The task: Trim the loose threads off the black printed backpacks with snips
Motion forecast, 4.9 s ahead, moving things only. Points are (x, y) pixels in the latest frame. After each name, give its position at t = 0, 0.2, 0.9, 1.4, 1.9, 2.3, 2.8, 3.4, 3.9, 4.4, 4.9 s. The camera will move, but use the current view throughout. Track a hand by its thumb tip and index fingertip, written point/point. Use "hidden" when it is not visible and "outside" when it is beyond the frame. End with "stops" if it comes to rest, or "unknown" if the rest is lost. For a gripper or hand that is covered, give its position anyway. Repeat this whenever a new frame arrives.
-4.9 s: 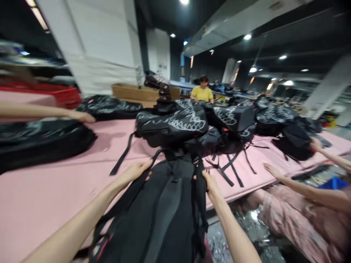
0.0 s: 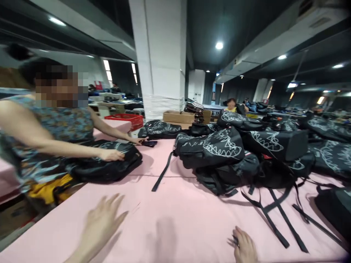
black printed backpack: (210, 149) (208, 147) (201, 154) (157, 199) (150, 242) (181, 257) outside outside outside outside outside
small black thread snips: (235, 240) (231, 242) (232, 241) (247, 246) (271, 250) (297, 255) (259, 237) (227, 221) (224, 219) (216, 216) (217, 217)
left hand: (119, 208)/(121, 197) (207, 162)/(205, 150) (207, 154)/(205, 147) (124, 207)/(124, 189) outside/(93, 253) outside outside (203, 248)/(204, 247) (213, 214)/(211, 216) stops
right hand: (237, 242)/(232, 230) (239, 246)/(233, 232) (240, 247)/(233, 233) (255, 237)/(247, 232) (254, 221)/(245, 223) (297, 251)/(288, 241) (252, 253)/(253, 249) (226, 227)/(228, 216) (228, 222)/(226, 217) (219, 219)/(218, 213) (221, 219)/(219, 214)

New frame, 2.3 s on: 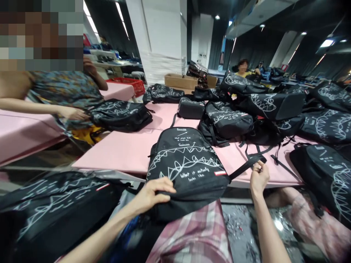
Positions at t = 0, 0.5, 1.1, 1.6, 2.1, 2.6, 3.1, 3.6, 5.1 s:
black printed backpack: (186, 168) (189, 187) (189, 186) (190, 182) (191, 181) (191, 180) (192, 179) (189, 183) (189, 184)
small black thread snips: (259, 168) (238, 161) (218, 155) (216, 155) (211, 153) (211, 153) (213, 152) (233, 163) (233, 163)
left hand: (172, 196)/(175, 195) (163, 239)/(168, 243) (200, 163)/(201, 163) (209, 150)/(207, 152) (206, 149)/(205, 151) (208, 149)/(206, 151) (206, 149)/(205, 153) (206, 170)/(203, 175) (207, 179)/(205, 184)
right hand: (258, 164)/(255, 162) (231, 168)/(233, 168) (217, 156)/(219, 152) (218, 155)/(218, 153) (213, 153)/(212, 151) (214, 154)/(213, 151) (217, 152)/(215, 151) (222, 164)/(220, 160) (214, 189)/(210, 193)

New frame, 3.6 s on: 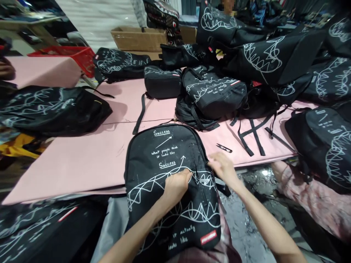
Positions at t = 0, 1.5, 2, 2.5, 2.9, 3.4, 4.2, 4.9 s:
black printed backpack: (173, 190) (172, 196) (176, 207) (181, 204) (186, 195) (178, 205) (172, 216) (185, 210)
small black thread snips: (224, 148) (224, 148) (224, 148) (224, 148) (224, 149) (237, 159) (222, 200) hidden
left hand: (191, 173)/(188, 178) (193, 185)/(192, 190) (200, 202)/(201, 210) (169, 182)/(173, 187) (136, 142)/(142, 140) (158, 242)/(171, 239) (135, 232)/(149, 221) (187, 203)/(189, 198)
right hand: (210, 161)/(207, 155) (204, 196)/(199, 200) unknown

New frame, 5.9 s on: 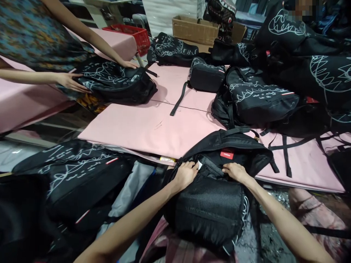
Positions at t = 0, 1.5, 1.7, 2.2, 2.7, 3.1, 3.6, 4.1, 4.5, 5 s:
black printed backpack: (214, 190) (219, 193) (217, 190) (220, 196) (213, 198) (207, 198) (204, 190) (204, 187) (204, 187) (206, 189)
small black thread snips: hidden (277, 199) (281, 200) (273, 209) (270, 202) hidden hidden hidden hidden hidden
left hand: (196, 171)/(198, 165) (260, 189)/(259, 186) (264, 192)/(259, 189) (257, 127)/(250, 129) (184, 164)/(183, 165) (178, 167)/(177, 168) (176, 167)/(174, 167) (174, 165)/(174, 166) (180, 135)/(181, 137) (172, 171)/(172, 169)
right hand: (223, 170)/(223, 172) (267, 192)/(263, 195) (273, 192)/(268, 196) (265, 199)/(259, 202) (263, 195)/(259, 189) (195, 226)/(187, 225) (190, 216)/(187, 217) (190, 211)/(187, 213) (193, 219)/(185, 218) (191, 218)/(187, 219)

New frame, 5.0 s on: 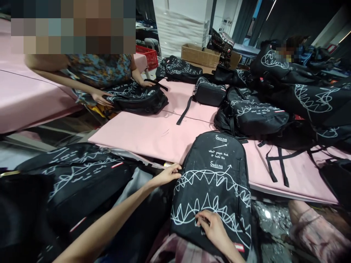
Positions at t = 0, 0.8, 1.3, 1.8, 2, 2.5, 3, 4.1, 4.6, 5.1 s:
black printed backpack: (213, 194) (228, 215) (232, 221) (227, 216) (228, 218) (228, 219) (234, 223) (247, 234) (232, 230) (224, 235)
small black thread snips: hidden (268, 222) (266, 228) (264, 233) (257, 230) (260, 233) (271, 224) (261, 229) (268, 236) (251, 246)
left hand: (180, 175)/(180, 174) (235, 225)/(236, 223) (242, 229)/(243, 229) (239, 231)/(239, 227) (240, 231)/(239, 229) (240, 231)/(238, 228) (257, 232)/(259, 222) (268, 228)/(259, 234) (229, 204)/(226, 201) (240, 208)/(273, 198)
right hand: (199, 222)/(195, 224) (257, 212)/(248, 208) (260, 210)/(253, 216) (262, 237)/(260, 224) (257, 238)/(256, 229) (256, 232)/(254, 227) (272, 230)/(267, 216) (258, 229)/(258, 225) (261, 234)/(258, 218) (241, 241)/(242, 249)

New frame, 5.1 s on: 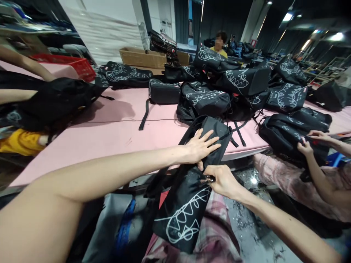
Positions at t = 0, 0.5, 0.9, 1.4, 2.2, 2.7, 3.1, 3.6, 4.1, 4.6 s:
black printed backpack: (193, 183) (193, 171) (192, 169) (196, 171) (193, 171) (194, 166) (186, 166) (167, 161) (188, 161) (179, 167)
small black thread snips: (210, 178) (206, 183) (184, 215) hidden hidden (186, 191) (204, 175) (212, 165) (219, 156) (203, 162)
left hand: (203, 164)/(220, 146) (192, 165)/(189, 173) (184, 188)/(178, 199) (179, 193)/(164, 198) (172, 201)/(163, 211) (177, 188)/(170, 203) (155, 168)/(153, 170) (137, 158)/(144, 167) (168, 176)/(168, 178) (182, 144)/(189, 133)
right hand: (203, 179)/(205, 183) (196, 180)/(196, 187) (185, 203)/(180, 204) (196, 199)/(189, 193) (193, 194)/(187, 198) (187, 194)/(174, 187) (198, 174)/(193, 173) unknown

